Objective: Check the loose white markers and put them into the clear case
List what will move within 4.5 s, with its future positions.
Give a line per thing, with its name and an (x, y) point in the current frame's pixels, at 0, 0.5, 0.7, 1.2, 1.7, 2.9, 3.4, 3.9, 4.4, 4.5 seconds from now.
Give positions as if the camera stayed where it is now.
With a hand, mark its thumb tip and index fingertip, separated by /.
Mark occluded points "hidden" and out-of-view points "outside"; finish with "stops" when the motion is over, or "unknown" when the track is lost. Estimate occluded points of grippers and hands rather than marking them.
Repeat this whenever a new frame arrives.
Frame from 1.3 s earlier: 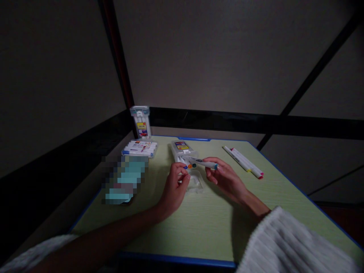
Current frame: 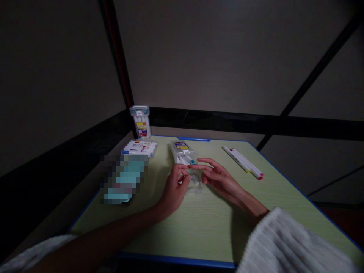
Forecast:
white marker with yellow ends: (236, 159) (236, 159) (236, 159) (229, 156) (224, 145) (203, 174) stops
left hand: (190, 177)/(188, 171) (188, 179)/(187, 173) (187, 178)/(186, 174) (187, 178)/(186, 173) (187, 177)/(184, 171) (189, 172)/(196, 176) (191, 175)/(196, 174) (192, 176)/(196, 172) (194, 182)/(194, 169) (194, 181)/(194, 169)
right hand: (204, 173)/(198, 161) (239, 162)/(242, 160) (238, 164)/(243, 163) (235, 160)/(238, 161) (243, 144)/(246, 155) (222, 154)/(216, 169) (223, 153)/(216, 168) (222, 153)/(217, 169) (219, 154)/(216, 168) (218, 155)/(216, 168)

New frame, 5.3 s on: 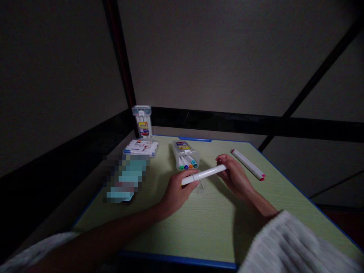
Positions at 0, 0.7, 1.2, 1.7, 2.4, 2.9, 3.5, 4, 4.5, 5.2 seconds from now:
white marker with yellow ends: (204, 174) (203, 175) (204, 175) (205, 175) (205, 174) (205, 175) (205, 176) (206, 171) (215, 165) (204, 161)
left hand: (198, 183)/(200, 173) (200, 182)/(200, 174) (193, 174)/(200, 174) (196, 177)/(201, 174) (196, 181)/(201, 173) (197, 182)/(198, 172) (197, 183)/(193, 168) (197, 182)/(192, 169) (196, 180)/(192, 170) (193, 178)/(192, 172)
right hand: (219, 158)/(218, 162) (220, 160)/(217, 162) (221, 159)/(216, 164) (226, 154)/(217, 165) (225, 155)/(215, 164) (224, 154)/(217, 165) (223, 155)/(217, 165) (227, 155)/(223, 161) (240, 150)/(232, 155) (218, 165)/(210, 160)

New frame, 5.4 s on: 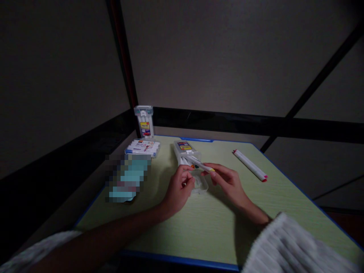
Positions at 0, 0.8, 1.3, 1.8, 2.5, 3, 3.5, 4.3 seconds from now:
white marker with yellow ends: (201, 165) (187, 161) stops
white marker with red ends: (249, 165) (249, 165) (247, 164) (244, 164) (235, 154) (232, 144) (206, 176) (208, 177)
left hand: (195, 179)/(194, 173) (195, 180)/(195, 175) (195, 182)/(194, 176) (195, 182)/(194, 177) (194, 181)/(194, 176) (194, 181)/(193, 176) (200, 183)/(192, 172) (189, 169)/(197, 180)
right hand: (209, 173)/(202, 167) (225, 161)/(224, 161) (246, 165)/(250, 163) (244, 166)/(248, 166) (234, 156)/(236, 154) (241, 152)/(237, 152) (217, 167)/(220, 178) (226, 155)/(216, 173)

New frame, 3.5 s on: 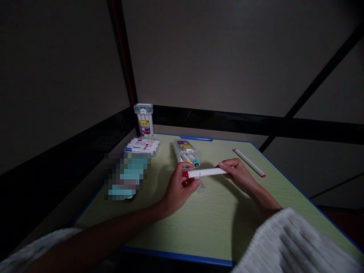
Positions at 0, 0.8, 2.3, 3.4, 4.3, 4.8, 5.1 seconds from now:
left hand: (200, 180)/(193, 169) (189, 166)/(197, 177) (197, 175)/(202, 173) (199, 180)/(202, 169) (197, 173)/(197, 170) (191, 168)/(192, 170) (194, 171)/(191, 168)
right hand: (217, 164)/(220, 176) (226, 153)/(216, 170) (226, 153)/(217, 170) (219, 158)/(216, 164) (222, 161)/(219, 160) (224, 156)/(217, 164) (224, 155)/(218, 163)

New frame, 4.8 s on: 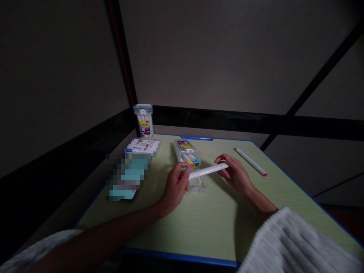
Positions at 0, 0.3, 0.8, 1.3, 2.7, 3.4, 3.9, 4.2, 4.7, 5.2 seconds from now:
left hand: (190, 168)/(192, 170) (194, 171)/(191, 168) (196, 176)/(191, 168) (195, 173)/(193, 168) (192, 169)/(193, 173) (193, 170)/(192, 173) (195, 174)/(192, 170) (196, 175)/(192, 170) stops
right hand: (223, 155)/(217, 163) (223, 154)/(218, 162) (223, 154)/(217, 164) (220, 157)/(217, 163) (221, 163)/(216, 162) (220, 163)/(217, 163) (218, 163)/(217, 163) stops

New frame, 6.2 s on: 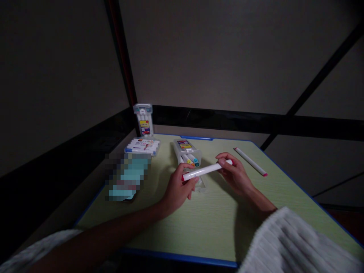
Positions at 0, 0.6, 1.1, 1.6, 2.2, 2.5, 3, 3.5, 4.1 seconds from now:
left hand: (198, 178)/(194, 171) (197, 179)/(193, 171) (190, 167)/(193, 171) (193, 169)/(192, 169) (193, 171)/(192, 170) (194, 171)/(192, 169) (193, 172)/(192, 169) (194, 172)/(192, 168) (195, 176)/(191, 166)

